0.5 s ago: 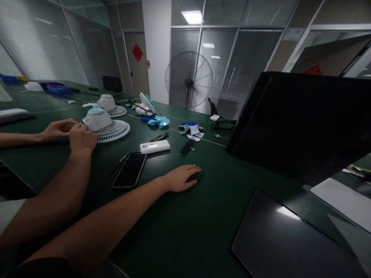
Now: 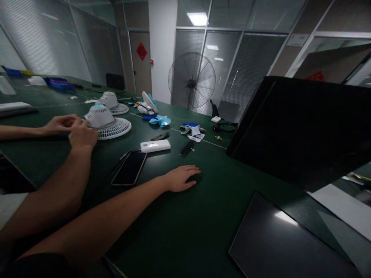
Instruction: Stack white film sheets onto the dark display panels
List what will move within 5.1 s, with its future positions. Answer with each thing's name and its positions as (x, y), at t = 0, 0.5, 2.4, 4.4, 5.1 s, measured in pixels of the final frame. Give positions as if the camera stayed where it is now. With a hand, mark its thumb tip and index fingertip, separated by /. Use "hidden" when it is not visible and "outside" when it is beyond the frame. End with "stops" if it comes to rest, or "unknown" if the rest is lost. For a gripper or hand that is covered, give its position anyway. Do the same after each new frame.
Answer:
dark display panel: (290, 246) hidden (240, 218) (240, 218) hidden
translucent film sheet: (351, 241) (351, 241) (296, 229) (204, 205) hidden
white film sheet: (345, 207) (345, 207) (345, 207) (300, 224) (264, 217)
left hand: (194, 183)/(202, 172) (198, 179)/(203, 172) (203, 189)/(196, 166) (196, 175)/(199, 169) (193, 182)/(201, 170)

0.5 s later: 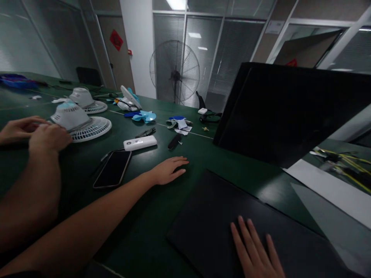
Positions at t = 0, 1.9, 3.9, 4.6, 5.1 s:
translucent film sheet: (339, 228) (271, 203) (192, 195) hidden hidden
white film sheet: (333, 189) (333, 189) (270, 196) (237, 196) (237, 196)
translucent film sheet: hidden hidden hidden (306, 175) (298, 192)
left hand: (185, 171)/(190, 163) (190, 180)/(183, 158) (183, 168)/(186, 162) (181, 174)/(188, 162) (182, 172)/(187, 164)

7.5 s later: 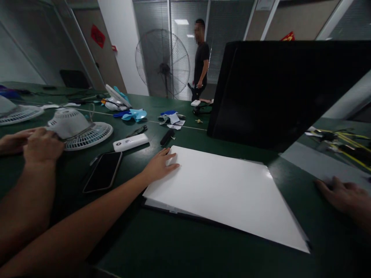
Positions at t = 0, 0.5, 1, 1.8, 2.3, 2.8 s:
translucent film sheet: (328, 166) (312, 185) (297, 202) (215, 186) (218, 187) (219, 188)
left hand: (179, 165)/(175, 155) (176, 165)/(176, 155) (175, 168)/(175, 158) (172, 161)/(172, 155) (179, 166)/(176, 157) (178, 166)/(176, 156)

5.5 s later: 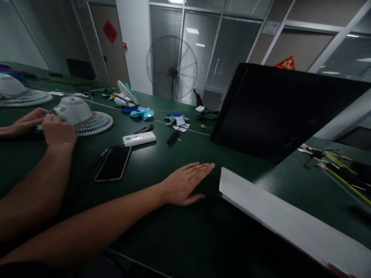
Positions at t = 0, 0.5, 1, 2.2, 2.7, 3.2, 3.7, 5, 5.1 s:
dark display panel: hidden hidden hidden (242, 223) (220, 194) stops
translucent film sheet: hidden hidden hidden (346, 219) (346, 219) (312, 203) (272, 193) (215, 188) (215, 188)
left hand: (203, 195)/(214, 169) (189, 171)/(187, 156) (190, 170)/(187, 157) (192, 162)/(190, 162) (190, 176)/(188, 160) (192, 178)/(184, 156) (186, 161)/(180, 152) (186, 171)/(183, 159) (187, 170)/(184, 158)

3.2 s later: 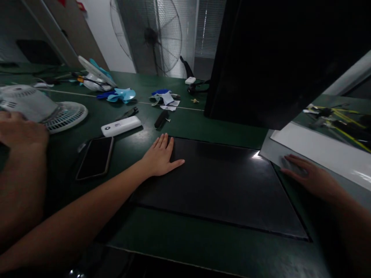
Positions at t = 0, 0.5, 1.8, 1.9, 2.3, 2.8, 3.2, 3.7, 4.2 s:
translucent film sheet: (319, 170) (273, 169) (210, 167) (210, 167) (210, 167) (210, 167) hidden hidden hidden
translucent film sheet: hidden hidden (353, 170) (356, 170) (359, 171) (275, 164) (215, 169) (210, 168) (210, 168)
translucent film sheet: hidden hidden hidden hidden hidden (366, 165) (366, 165) (366, 165) outside
left hand: (183, 161)/(173, 138) (174, 144)/(168, 135) (176, 154)/(173, 142) (177, 154)/(174, 141) (179, 154)/(173, 140) (174, 141)/(171, 137) (175, 152)/(174, 136) (175, 148)/(171, 140) (175, 148)/(171, 139)
right hand: (285, 167)/(287, 157) (266, 175)/(258, 169) (297, 156)/(310, 154) (296, 154)/(305, 154) (309, 152)/(316, 151) (244, 181)/(231, 174) (232, 186)/(221, 169) (288, 149)/(290, 141) (300, 150)/(308, 148)

